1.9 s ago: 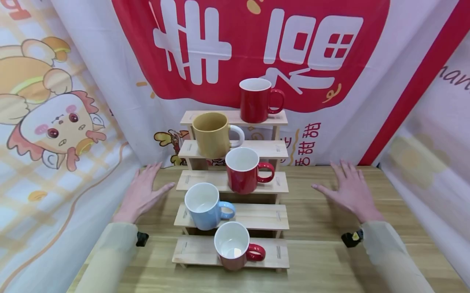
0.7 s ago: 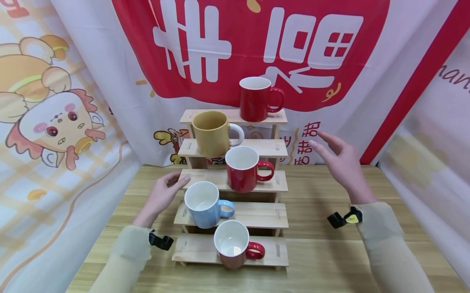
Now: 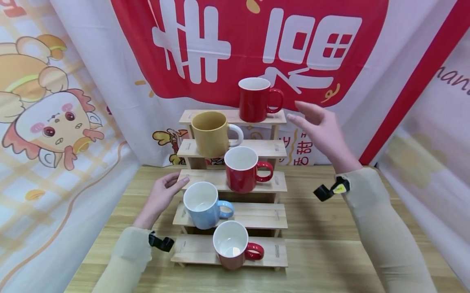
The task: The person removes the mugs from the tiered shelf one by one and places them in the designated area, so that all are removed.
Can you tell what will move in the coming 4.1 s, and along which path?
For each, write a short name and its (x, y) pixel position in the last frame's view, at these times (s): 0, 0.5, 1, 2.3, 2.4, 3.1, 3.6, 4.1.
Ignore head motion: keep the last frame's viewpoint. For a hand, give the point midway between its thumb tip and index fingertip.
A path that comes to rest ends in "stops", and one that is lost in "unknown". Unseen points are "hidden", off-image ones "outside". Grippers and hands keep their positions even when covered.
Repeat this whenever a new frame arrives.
red mug with white interior: (254, 100) (254, 100) (255, 100) (303, 105) (311, 106) (318, 140) (310, 163) (303, 169)
right hand: (289, 108) (277, 88) (266, 90) (319, 97) (326, 99) (329, 137) (319, 161) (309, 167)

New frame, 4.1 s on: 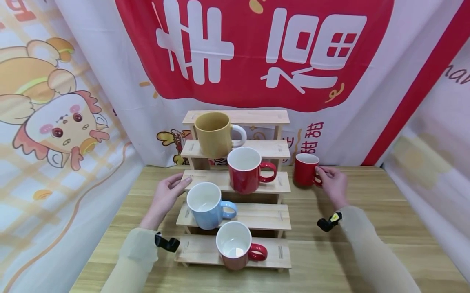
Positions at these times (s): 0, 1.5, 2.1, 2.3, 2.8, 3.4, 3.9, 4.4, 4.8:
right hand: (313, 167) (302, 181) (314, 174) (318, 169) (315, 154) (279, 137) (248, 132) (231, 130) (229, 128)

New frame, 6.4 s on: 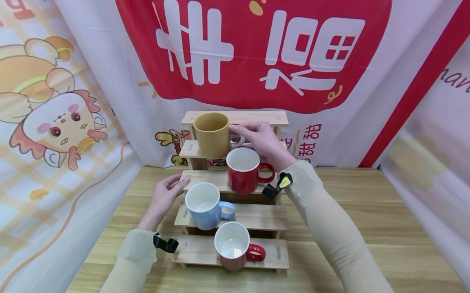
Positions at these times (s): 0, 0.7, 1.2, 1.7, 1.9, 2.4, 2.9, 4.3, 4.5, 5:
yellow mug with white handle: (213, 135) (216, 126) (241, 111) (272, 115) (288, 114) (328, 120) (345, 136) (332, 174) stops
right hand: (228, 130) (233, 120) (259, 107) (291, 109) (308, 110) (347, 119) (360, 136) (339, 175) stops

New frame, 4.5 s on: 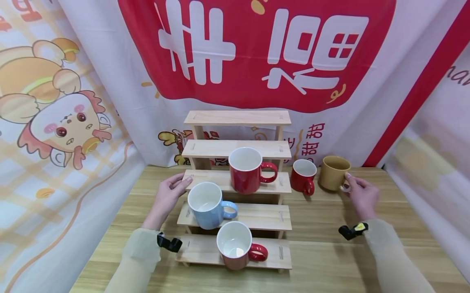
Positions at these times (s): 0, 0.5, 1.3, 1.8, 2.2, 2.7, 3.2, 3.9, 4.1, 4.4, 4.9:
right hand: (341, 175) (340, 175) (340, 182) (341, 182) (347, 173) (338, 161) (314, 154) (285, 158) (282, 160) (271, 163) (260, 164)

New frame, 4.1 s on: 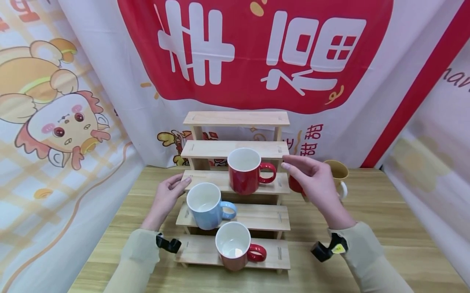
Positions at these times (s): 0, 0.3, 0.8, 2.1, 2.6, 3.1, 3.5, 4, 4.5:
red mug with white interior: (245, 171) (245, 171) (244, 171) (248, 170) (262, 171) (280, 173) (294, 171) (316, 171) (344, 170)
right hand: (281, 160) (270, 164) (259, 165) (263, 167) (279, 167) (298, 168) (311, 169) (335, 171) (363, 174)

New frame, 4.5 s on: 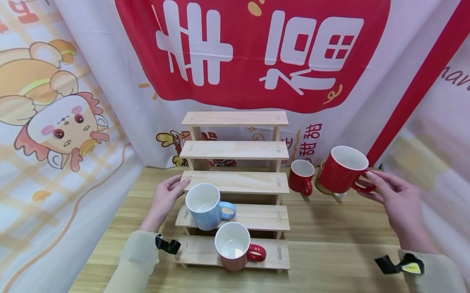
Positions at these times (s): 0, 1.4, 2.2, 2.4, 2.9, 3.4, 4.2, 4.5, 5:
right hand: (361, 173) (379, 174) (369, 175) (369, 176) (369, 182) (375, 177) (344, 157) (316, 162) (280, 177)

